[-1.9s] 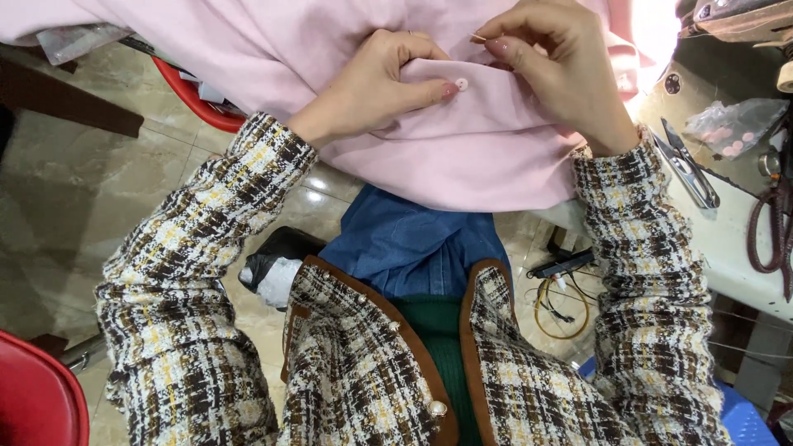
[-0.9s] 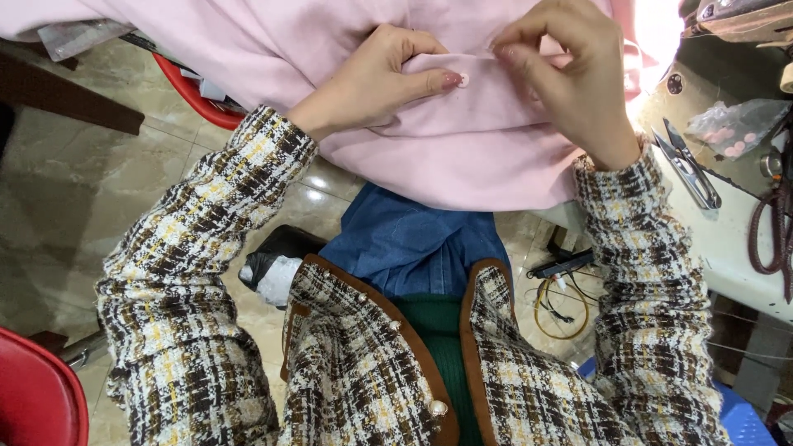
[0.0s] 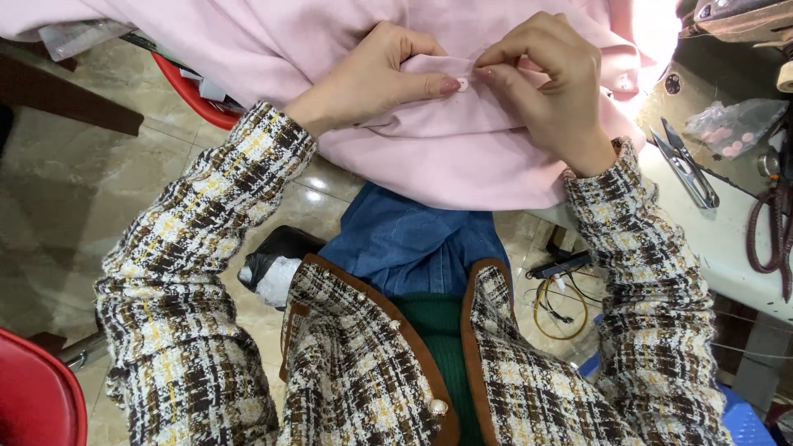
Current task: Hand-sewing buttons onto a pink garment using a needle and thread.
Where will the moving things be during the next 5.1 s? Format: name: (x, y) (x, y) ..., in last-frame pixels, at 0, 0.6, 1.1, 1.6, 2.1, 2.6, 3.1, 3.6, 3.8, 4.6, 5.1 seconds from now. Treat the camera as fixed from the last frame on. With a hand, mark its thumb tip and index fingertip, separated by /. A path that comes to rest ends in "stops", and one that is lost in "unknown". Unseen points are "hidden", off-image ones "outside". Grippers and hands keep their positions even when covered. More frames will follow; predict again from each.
sewing needle with thread: (472, 69) (478, 79) (474, 91) (476, 94) hidden hidden hidden (470, 107) (469, 110) hidden hidden
left hand: (460, 83)/(443, 93) (448, 80)/(449, 81) (435, 92)/(456, 98) (444, 93)/(448, 87) (459, 101)/(469, 90) (461, 101)/(474, 91) (458, 100)/(463, 92) (441, 100)/(446, 108) (444, 100)/(446, 109) (458, 116)/(468, 108) (463, 117)/(472, 107)
right hand: (480, 59)/(481, 64) (498, 66)/(490, 65) (488, 88)/(499, 81) (493, 72)/(491, 74) (485, 82)/(467, 85) (484, 82)/(464, 85) (485, 87)/(469, 87) (489, 104)/(486, 95) (483, 105)/(483, 98) (481, 99)/(463, 101) (465, 101)/(464, 103)

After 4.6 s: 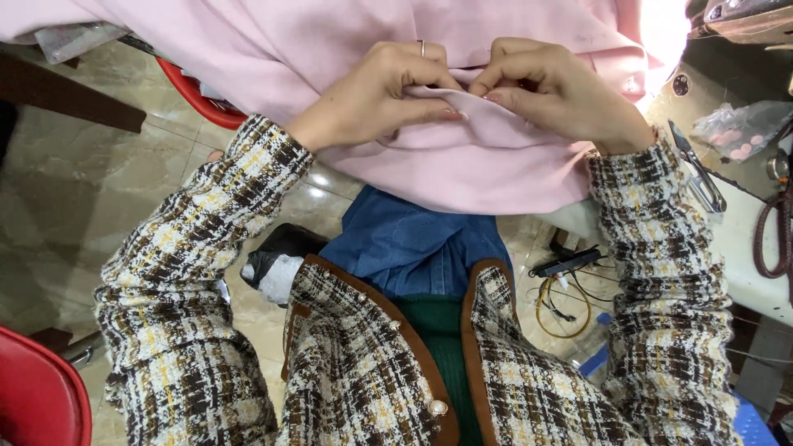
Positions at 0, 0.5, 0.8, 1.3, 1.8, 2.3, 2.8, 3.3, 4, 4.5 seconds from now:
sewing needle with thread: hidden hidden (465, 94) (464, 80) (473, 89) (475, 105) (477, 120) (470, 128) (471, 96) hidden
left hand: (462, 116)/(473, 107) (467, 117)/(476, 106) (465, 96)/(454, 95) (463, 83)/(458, 94) (463, 81)/(437, 95) (463, 79)/(428, 93) (458, 73)/(440, 89) (456, 73)/(442, 82) (461, 86)/(455, 87) (469, 99)/(473, 91)
right hand: (486, 97)/(468, 100) (470, 99)/(468, 101) (490, 67)/(486, 52) (463, 85)/(471, 80) (491, 75)/(487, 85) (583, 149)/(566, 141) (474, 113)/(501, 97) (461, 116)/(498, 102) (465, 97)/(502, 100) (477, 81)/(471, 80)

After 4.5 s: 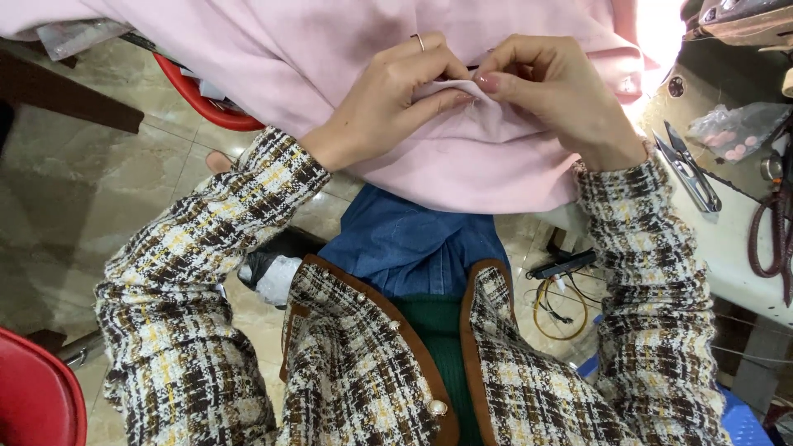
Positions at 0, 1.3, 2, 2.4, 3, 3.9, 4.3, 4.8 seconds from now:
pink garment: (396, 82) (396, 82) (401, 79) (416, 62) (395, 75) (389, 62) stops
left hand: (471, 97)/(474, 89) (461, 81)/(455, 93) (456, 88)/(452, 81) (499, 44)/(523, 34) (496, 107)/(500, 78) (516, 119)/(511, 78) (513, 121)/(507, 78) (513, 119)/(505, 74)
right hand: (478, 80)/(472, 80) outside/(633, 40) (508, 97)/(517, 86) (690, 66)/(710, 96) (636, 161)/(623, 145) (539, 137)/(542, 130) stops

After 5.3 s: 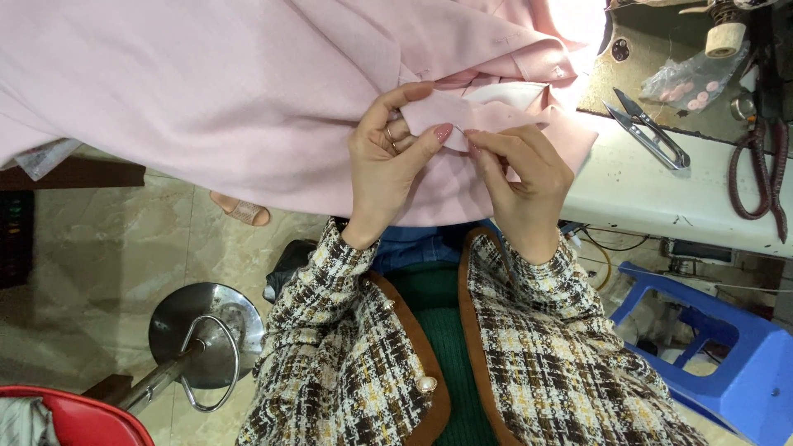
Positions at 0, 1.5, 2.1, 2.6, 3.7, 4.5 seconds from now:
sewing needle with thread: (460, 130) hidden hidden hidden (472, 131) (497, 125)
left hand: (446, 130)/(430, 90) (460, 137)/(442, 120) (456, 124)/(433, 113) (460, 130)/(433, 118) (461, 132)/(433, 124) (455, 127)/(471, 102)
right hand: (477, 141)/(472, 134) (459, 177)/(458, 176) (466, 163)/(479, 142) (437, 197)/(432, 193) (480, 134)/(484, 122) (498, 126)/(483, 127)

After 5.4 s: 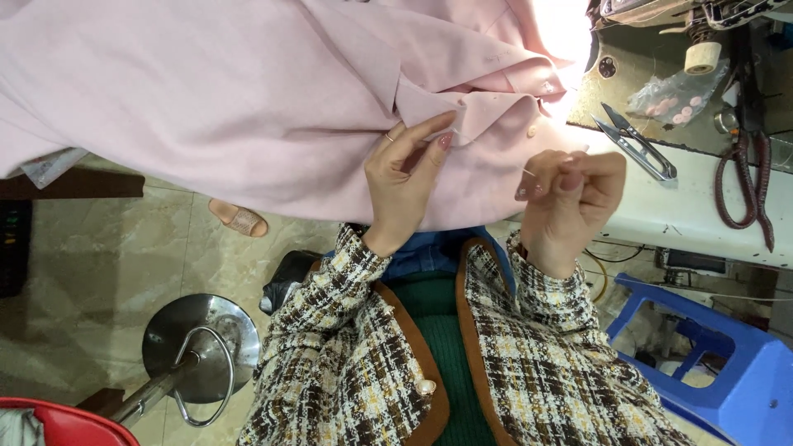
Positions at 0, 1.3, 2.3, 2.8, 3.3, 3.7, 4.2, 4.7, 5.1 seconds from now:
sewing needle with thread: (533, 175) hidden (457, 139) (455, 138) (455, 138) (456, 137) (453, 138) (459, 141) hidden
left hand: (451, 138)/(451, 114) (446, 131)/(449, 111) (442, 138)/(436, 113) (443, 137)/(437, 112) (441, 132)/(436, 108) (447, 134)/(439, 110) (448, 136)/(436, 109) (457, 149)/(451, 130) (456, 145)/(453, 134)
right hand: (576, 172)/(571, 169) (581, 97)/(572, 94) (476, 143)/(469, 140) (474, 142)/(466, 139) (476, 143)/(467, 139) (471, 144)/(464, 140) (464, 144)/(461, 139) (467, 146)/(474, 136) (519, 159)/(509, 159)

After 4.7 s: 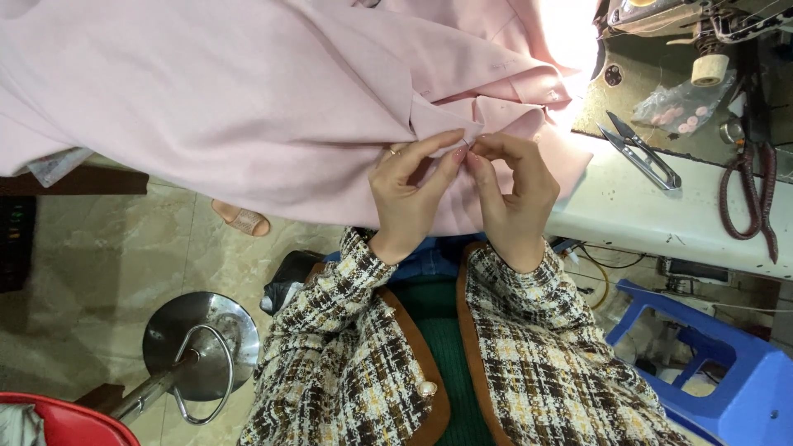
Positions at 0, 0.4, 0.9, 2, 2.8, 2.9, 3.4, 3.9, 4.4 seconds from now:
sewing needle with thread: (467, 145) hidden hidden (472, 202) stops
metal thread snips: (641, 154) (641, 154) (641, 154) (635, 139) (508, 169) (492, 158) (482, 150) (480, 149) (638, 150)
left hand: (465, 153)/(460, 134) (464, 149)/(462, 138) (462, 147)/(468, 137) (456, 147)/(455, 143) (455, 152)/(451, 149) (453, 152)/(449, 148) (456, 156)/(450, 152) (457, 154)/(451, 151) (459, 137)/(454, 131)
right hand: (475, 150)/(482, 140) (527, 164)/(517, 164) (571, 251)/(568, 245) (623, 133)/(628, 121) (488, 170)/(506, 152) (474, 162)/(488, 156) (466, 156)/(478, 156) (467, 156)/(477, 156) (628, 151)/(646, 123)

